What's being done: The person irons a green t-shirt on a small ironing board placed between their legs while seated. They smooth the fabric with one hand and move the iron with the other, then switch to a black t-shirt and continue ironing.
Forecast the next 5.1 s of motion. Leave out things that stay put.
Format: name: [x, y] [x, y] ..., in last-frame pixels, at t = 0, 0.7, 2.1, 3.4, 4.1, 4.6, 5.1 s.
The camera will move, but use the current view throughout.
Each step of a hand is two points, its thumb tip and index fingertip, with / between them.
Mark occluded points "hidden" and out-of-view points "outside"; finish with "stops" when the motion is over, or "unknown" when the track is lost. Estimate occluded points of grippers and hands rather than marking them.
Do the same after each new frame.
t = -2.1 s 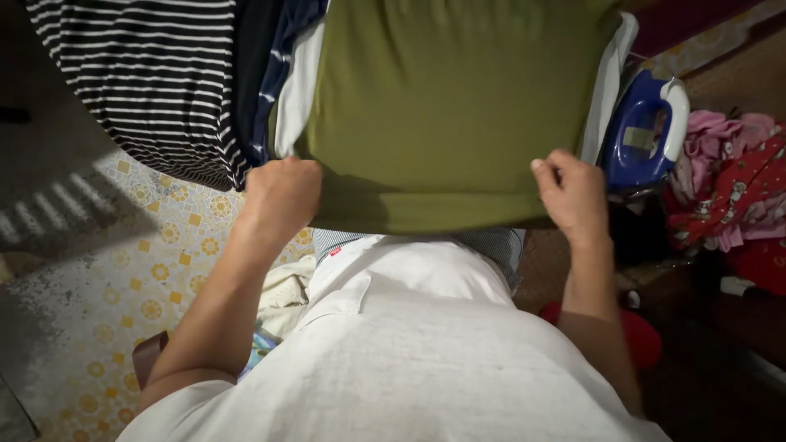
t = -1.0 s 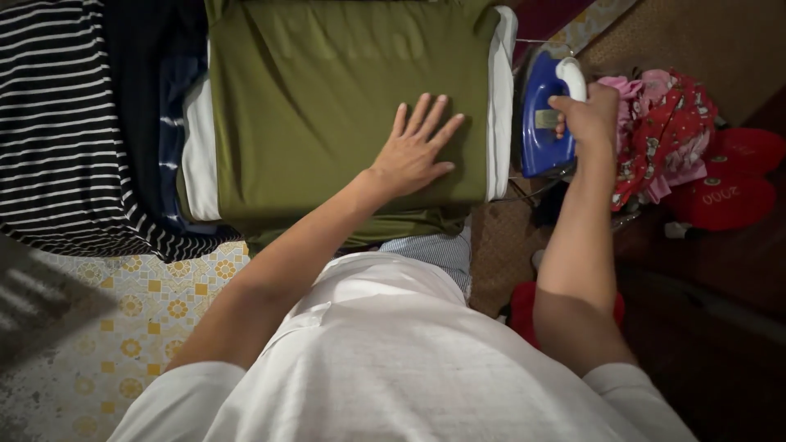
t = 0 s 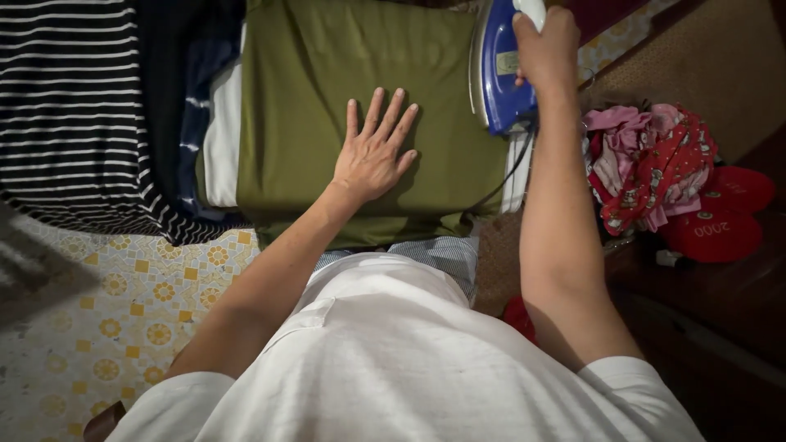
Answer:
olive green t-shirt: [368, 110] [368, 110] [346, 112] [356, 102] [367, 104] stops
blue and white iron: [506, 64] [471, 100] [320, 127] [254, 144] [369, 196] [464, 113] [470, 174]
left hand: [414, 155]/[413, 105] [404, 148]/[400, 103] [216, 80]/[204, 32] [204, 160]/[198, 145] [296, 135]/[278, 93] [329, 142]/[311, 99] [386, 152]/[385, 109]
right hand: [516, 20]/[523, 33] [470, 70]/[482, 77] [308, 108]/[328, 109] [245, 129]/[265, 112] [379, 205]/[390, 183] [459, 89]/[472, 92] [475, 161]/[492, 155]

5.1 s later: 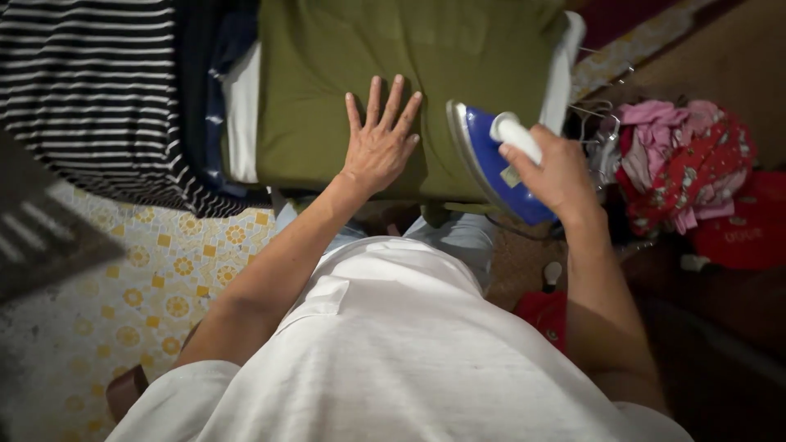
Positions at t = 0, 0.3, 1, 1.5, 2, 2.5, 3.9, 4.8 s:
olive green t-shirt: [399, 92] [399, 92] [399, 92] [396, 97] [385, 97] [384, 111] [416, 92] [388, 95]
blue and white iron: [501, 163] [601, 142] [591, 121] [576, 126] [576, 126] [576, 126] [600, 132] [559, 78]
left hand: [414, 139]/[416, 94] [431, 142]/[436, 96] [426, 140]/[433, 96] [290, 115]/[267, 78] [258, 90]/[239, 51] [253, 180]/[259, 174] [545, 148]/[550, 134] [483, 170]/[492, 69]
right hand: [506, 150]/[525, 144] [603, 108]/[607, 116] [598, 100]/[621, 99] [512, 115]/[520, 110] [517, 101]/[521, 103] [504, 167]/[498, 165] [607, 117]/[610, 120] [576, 32]/[583, 49]

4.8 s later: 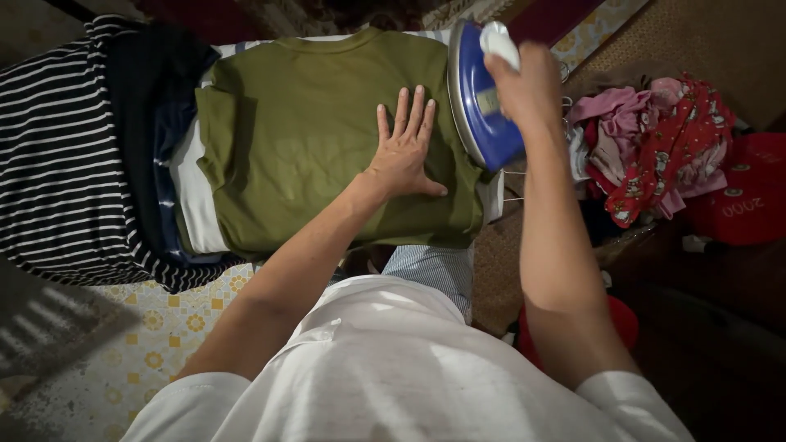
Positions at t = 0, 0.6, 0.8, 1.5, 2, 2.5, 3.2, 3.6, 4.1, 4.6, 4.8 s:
olive green t-shirt: [338, 141] [338, 141] [338, 141] [338, 141] [338, 141] [356, 145] [329, 141] [331, 142] [327, 141] [335, 137] [331, 132]
blue and white iron: [488, 98] [505, 152] [465, 192] [396, 82] [377, 220] [281, 110] [228, 161] [280, 135] [211, 150] [322, 166] [276, 214]
left hand: [442, 195]/[427, 102] [433, 187]/[421, 99] [380, 211]/[345, 134] [366, 237]/[325, 153] [313, 199]/[287, 156] [236, 148]/[206, 135] [154, 161]/[112, 143] [197, 175]/[159, 145] [181, 186]/[132, 171] [214, 226]/[206, 225] [183, 229]/[177, 223]
right hand: [489, 57]/[502, 69] [498, 119]/[510, 129] [462, 170]/[477, 178] [400, 29]/[402, 46] [376, 202]/[391, 201] [254, 78]/[275, 80] [199, 142]/[225, 132] [250, 116]/[274, 105] [177, 134]/[201, 117] [305, 160]/[315, 151] [266, 219]/[276, 202]

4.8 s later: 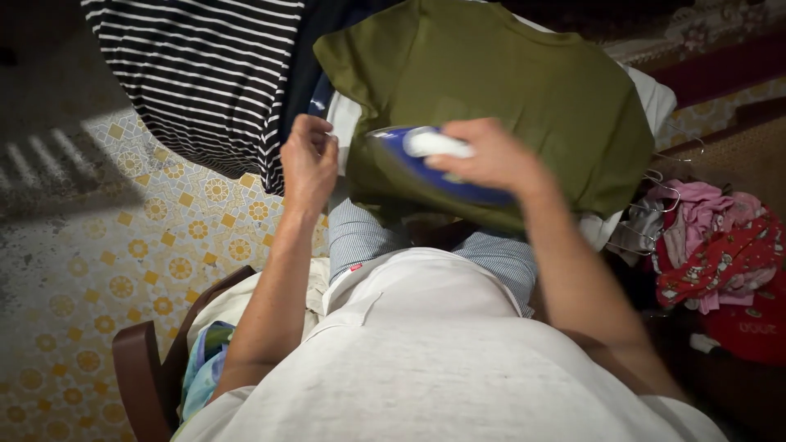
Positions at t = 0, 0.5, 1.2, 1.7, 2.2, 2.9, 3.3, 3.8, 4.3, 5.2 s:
olive green t-shirt: [494, 110] [493, 121] [495, 127] [495, 127] [495, 127] [495, 131] [481, 118] [405, 119] [347, 187] [212, 206]
blue and white iron: [436, 165] [501, 175] [525, 218] [681, 236] [680, 209] [668, 211] stops
left hand: [333, 137]/[330, 128] [397, 151]/[396, 145] [463, 168]/[464, 155] [541, 212]/[562, 180] [577, 230]/[608, 201] [594, 206]/[609, 190] [551, 177]/[553, 168] [448, 195]/[467, 183] [316, 192]/[310, 161] [145, 178]/[105, 167]
right hand: [432, 165]/[440, 153] [501, 164]/[516, 156] [528, 220]/[547, 213] [704, 212]/[709, 223] [709, 182]/[699, 197] [652, 204]/[692, 191] [580, 200]/[604, 143] [444, 150]/[448, 119] [369, 129]/[373, 137] [262, 271]/[222, 233]

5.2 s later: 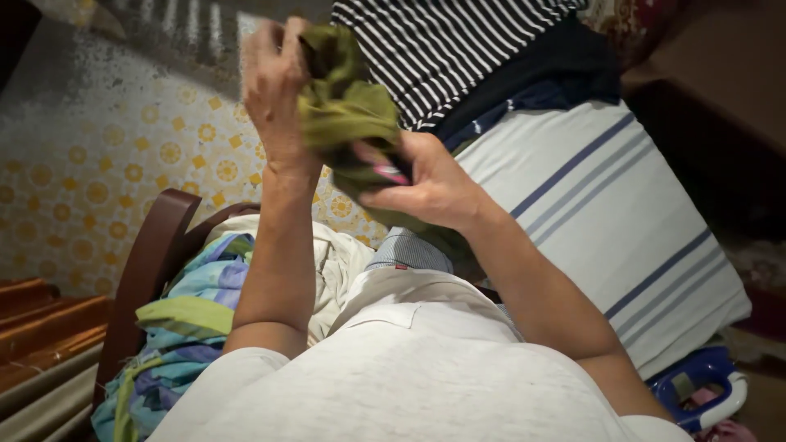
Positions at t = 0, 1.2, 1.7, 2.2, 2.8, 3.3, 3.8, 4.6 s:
olive green t-shirt: [350, 123] [458, 99] [464, 90] [475, 67] [461, 72] [442, 96] stops
left hand: [320, 68]/[304, 41] [412, 1]/outside [496, 98]/[491, 53] [505, 154]/[503, 145] [505, 149]/[503, 144] [514, 161]/[517, 149] [560, 227]/[573, 222] [579, 375]/[609, 387]
right hand: [371, 198]/[360, 148] [534, 90]/[557, 66] [520, 135]/[533, 115] [595, 88]/[622, 68] [607, 77]/[613, 67] [565, 101]/[578, 79] [583, 237]/[600, 217] [588, 392]/[606, 382]

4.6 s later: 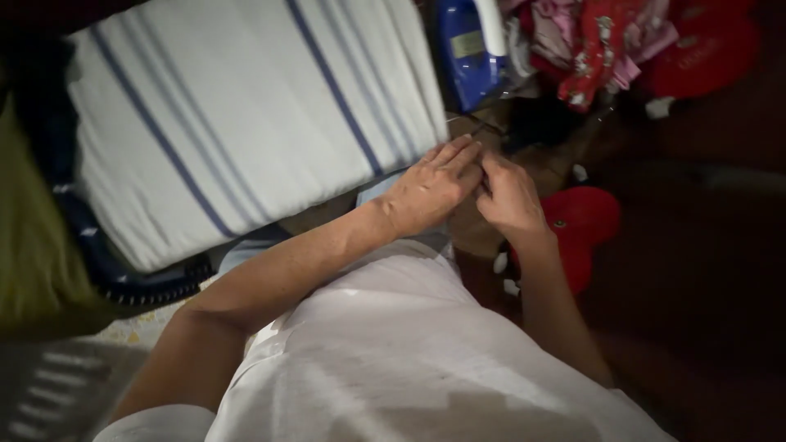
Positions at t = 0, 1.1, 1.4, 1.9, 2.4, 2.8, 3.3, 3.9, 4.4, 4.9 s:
black garment: [549, 123] [576, 141] [588, 143] [653, 230] [489, 161] [339, 95] [314, 78] [313, 69] [336, 132] [318, 124]
left hand: [454, 186]/[476, 165] [522, 205]/[558, 190] [522, 206]/[560, 188] [546, 212]/[614, 166] [489, 104]/[496, 110] [217, 21]/outside [277, 114]/[262, 106] [294, 129]/[282, 86] [242, 120]/[254, 114] [204, 123]/[207, 122]
right hand: [481, 182]/[479, 160] [552, 143]/[555, 144] [628, 142]/[623, 137] [715, 233]/[711, 214] [504, 181]/[498, 119] [428, 92]/[437, 64] [401, 131]/[403, 116] [333, 138]/[331, 106] [398, 73]/[388, 56] [401, 44]/[372, 35]

